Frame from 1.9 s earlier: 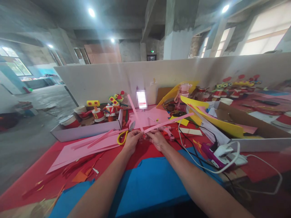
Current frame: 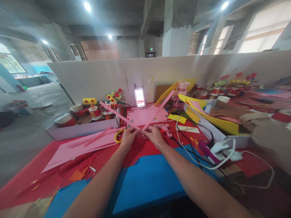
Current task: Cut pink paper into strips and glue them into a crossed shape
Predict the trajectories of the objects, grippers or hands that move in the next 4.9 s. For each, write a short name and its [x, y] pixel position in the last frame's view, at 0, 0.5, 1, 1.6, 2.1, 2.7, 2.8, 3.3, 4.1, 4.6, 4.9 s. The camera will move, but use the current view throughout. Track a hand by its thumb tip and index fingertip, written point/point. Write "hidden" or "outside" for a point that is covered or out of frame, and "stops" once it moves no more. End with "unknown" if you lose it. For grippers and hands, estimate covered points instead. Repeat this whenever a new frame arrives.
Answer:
left hand: [141, 129]/[139, 133] [143, 130]/[141, 133] [144, 130]/[140, 135] [142, 131]/[141, 135] [146, 132]/[145, 132] [143, 131]/[142, 135] stops

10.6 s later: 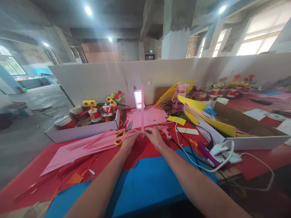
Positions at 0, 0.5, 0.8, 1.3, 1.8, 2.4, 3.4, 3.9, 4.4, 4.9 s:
left hand: [142, 132]/[140, 135] [141, 130]/[140, 135] [142, 132]/[140, 137] [142, 132]/[140, 136] [142, 131]/[139, 136] [142, 131]/[140, 136] [142, 129]/[140, 134] [144, 131]/[142, 135] [144, 131]/[142, 135] [145, 131]/[145, 131]
right hand: [141, 132]/[142, 133] [142, 131]/[143, 133] [141, 131]/[142, 134] [139, 132]/[143, 134] [140, 131]/[143, 133] [140, 131]/[143, 134] [144, 128]/[143, 132] [143, 129]/[144, 131] [143, 129]/[143, 133] [146, 127]/[145, 130]

